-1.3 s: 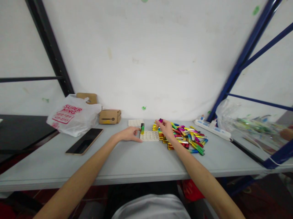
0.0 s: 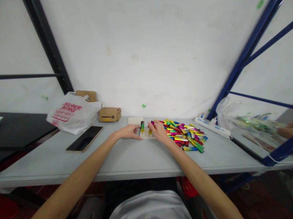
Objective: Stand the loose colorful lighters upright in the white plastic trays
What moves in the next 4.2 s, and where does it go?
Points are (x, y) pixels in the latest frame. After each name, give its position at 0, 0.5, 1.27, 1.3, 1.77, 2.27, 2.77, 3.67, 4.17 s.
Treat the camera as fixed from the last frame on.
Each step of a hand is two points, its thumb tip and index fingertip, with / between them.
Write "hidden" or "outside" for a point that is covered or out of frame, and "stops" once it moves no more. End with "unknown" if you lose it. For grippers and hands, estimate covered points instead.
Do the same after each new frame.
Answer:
magenta and gold lighter: (151, 127) (144, 130) stops
silver and gold lighter: hidden hidden hidden hidden hidden (158, 124) (154, 123) (155, 126) (152, 125)
right hand: (149, 123)/(150, 129) (143, 131)/(144, 130) (141, 130)/(144, 127) (141, 130)/(144, 128) (154, 124)/(154, 124) (161, 125)/(160, 123) (153, 120)/(152, 122) (155, 120)/(157, 128) (153, 120)/(148, 125)

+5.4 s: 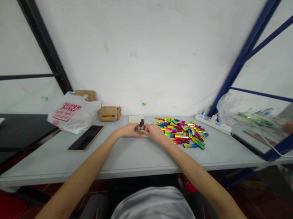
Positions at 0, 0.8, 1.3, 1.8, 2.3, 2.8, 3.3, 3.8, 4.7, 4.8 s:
blue and gold lighter: hidden (162, 121) (164, 117) (159, 122) (158, 122) (153, 124) (143, 130) (143, 130) stops
right hand: (141, 131)/(143, 130) (161, 123)/(162, 124) (161, 115)/(161, 117) (157, 115)/(155, 119) (158, 117)/(159, 125) (153, 118)/(148, 125) (145, 126)/(147, 131) (141, 129)/(148, 132) (167, 123)/(166, 123) (168, 121)/(166, 122)

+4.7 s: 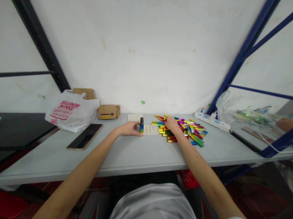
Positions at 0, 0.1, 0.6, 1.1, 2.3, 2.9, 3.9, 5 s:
red and gold lighter: (164, 119) (164, 119) (152, 120) (155, 120) (149, 123) (146, 124) stops
right hand: (167, 121)/(165, 121) (167, 119)/(166, 120) (155, 116)/(155, 116) (154, 115)/(153, 117) (147, 121)/(149, 120) (144, 123)/(145, 121) (159, 120)/(160, 120) (158, 111)/(155, 116)

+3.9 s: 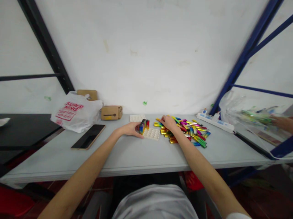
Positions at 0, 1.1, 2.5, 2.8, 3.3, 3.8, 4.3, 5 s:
red and gold lighter: (161, 120) (159, 121) (149, 125) stops
green and gold lighter: hidden hidden (169, 118) (169, 118) (169, 118) (167, 118) (166, 116) (162, 120)
right hand: (161, 121)/(162, 121) (160, 111)/(157, 116) (147, 124)/(151, 127) (145, 126)/(150, 128) (172, 120)/(170, 119) (172, 116)/(169, 116) (168, 110)/(168, 112) (162, 114)/(163, 122)

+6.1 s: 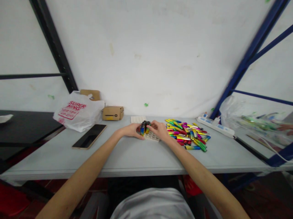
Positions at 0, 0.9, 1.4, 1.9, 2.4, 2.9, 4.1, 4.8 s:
green and gold lighter: hidden hidden (167, 122) (164, 122) (162, 122) (161, 121) (155, 125) (154, 123)
right hand: (148, 126)/(149, 127) (156, 120)/(156, 125) (170, 123)/(171, 122) unknown

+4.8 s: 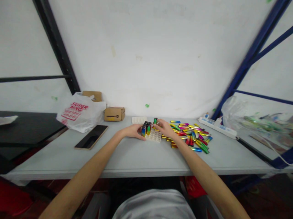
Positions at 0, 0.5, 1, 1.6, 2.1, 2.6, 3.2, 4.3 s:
green and gold lighter: (155, 123) (160, 121) (161, 124) (158, 124) (156, 127) (149, 131) stops
right hand: (154, 125)/(154, 126) (158, 122)/(158, 121) (160, 118)/(161, 127) (158, 118)/(155, 124) (154, 123)/(156, 123) (146, 130)/(152, 130) (164, 120)/(165, 122) (164, 122)/(164, 121)

